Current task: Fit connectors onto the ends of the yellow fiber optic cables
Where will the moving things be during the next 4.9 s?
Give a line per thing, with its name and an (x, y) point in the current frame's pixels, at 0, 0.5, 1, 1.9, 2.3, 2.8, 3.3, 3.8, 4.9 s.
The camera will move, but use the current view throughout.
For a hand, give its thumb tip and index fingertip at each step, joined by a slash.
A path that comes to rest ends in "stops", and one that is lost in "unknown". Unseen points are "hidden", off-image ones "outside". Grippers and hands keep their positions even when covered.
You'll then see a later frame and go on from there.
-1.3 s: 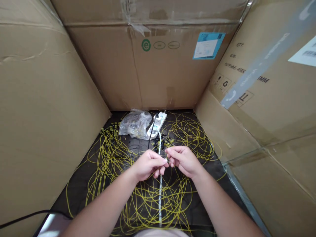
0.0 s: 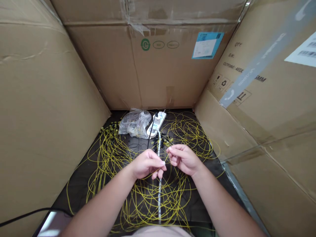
small black connector boot: hidden hidden hidden hidden hidden hidden hidden (167, 124) (169, 147)
left hand: (165, 163)/(166, 171) (164, 164)/(166, 171) (167, 157)/(167, 160) (164, 156)/(164, 162) (164, 155)/(164, 163) (165, 159)/(166, 162) (165, 159)/(166, 162) (166, 160)/(167, 162) (164, 157)/(165, 159)
right hand: (169, 150)/(168, 152) (170, 150)/(170, 151) (169, 149)/(168, 153) (164, 153)/(164, 156) (166, 153)/(164, 156) (165, 130)/(164, 131) (163, 134)/(162, 135) (166, 125)/(166, 125) (170, 146)/(167, 146)

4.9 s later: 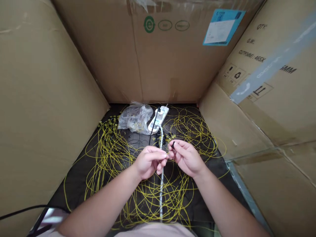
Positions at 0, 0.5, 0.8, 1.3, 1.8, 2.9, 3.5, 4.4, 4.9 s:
yellow fiber optic cable: (167, 158) (166, 155) (166, 153) (165, 152) (165, 151) stops
small black connector boot: (173, 145) (171, 149) (169, 148) (168, 148) (167, 148) (165, 150) stops
left hand: (167, 156)/(168, 158) (166, 152)/(168, 156) (166, 151)/(168, 154) (165, 151)/(167, 155) (163, 152)/(167, 157) (164, 153)/(164, 163) (167, 150)/(163, 157) (167, 150)/(166, 152) (165, 149)/(165, 154)
right hand: (175, 144)/(171, 144) (173, 146)/(171, 143) (172, 146)/(169, 141) (171, 146)/(168, 143) (171, 147)/(167, 143) (169, 149)/(163, 146) (169, 149)/(163, 146) (168, 148)/(166, 145) (168, 149)/(165, 147)

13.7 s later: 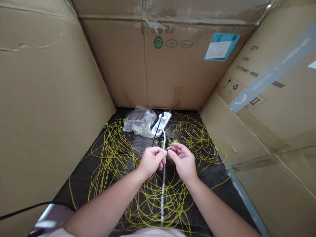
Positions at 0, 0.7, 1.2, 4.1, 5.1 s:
yellow fiber optic cable: (166, 152) (166, 152) (170, 146) (153, 156) (171, 154)
left hand: (167, 152)/(167, 158) (167, 153)/(166, 160) (173, 145)/(175, 145) (84, 199)/(90, 195) (170, 156)/(169, 156)
right hand: (169, 151)/(172, 144) (169, 151)/(171, 144) (172, 142)/(170, 138) (214, 15)/(217, 31) (177, 154)/(175, 156)

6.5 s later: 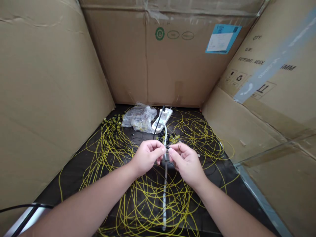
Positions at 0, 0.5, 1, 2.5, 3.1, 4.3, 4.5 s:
yellow fiber optic cable: (165, 149) (166, 150) (165, 148) (163, 142) (163, 142) (164, 144) (164, 145)
left hand: (168, 149)/(164, 155) (167, 148)/(166, 150) (164, 144)/(166, 142) (163, 142)/(164, 141) (164, 142)/(165, 141) (165, 144)/(166, 143) (165, 144)/(166, 142)
right hand: (169, 149)/(168, 150) (170, 148)/(169, 149) (170, 150)/(168, 157) (180, 142)/(178, 143) (175, 143)/(175, 142) (174, 143)/(175, 143) (178, 141)/(177, 142)

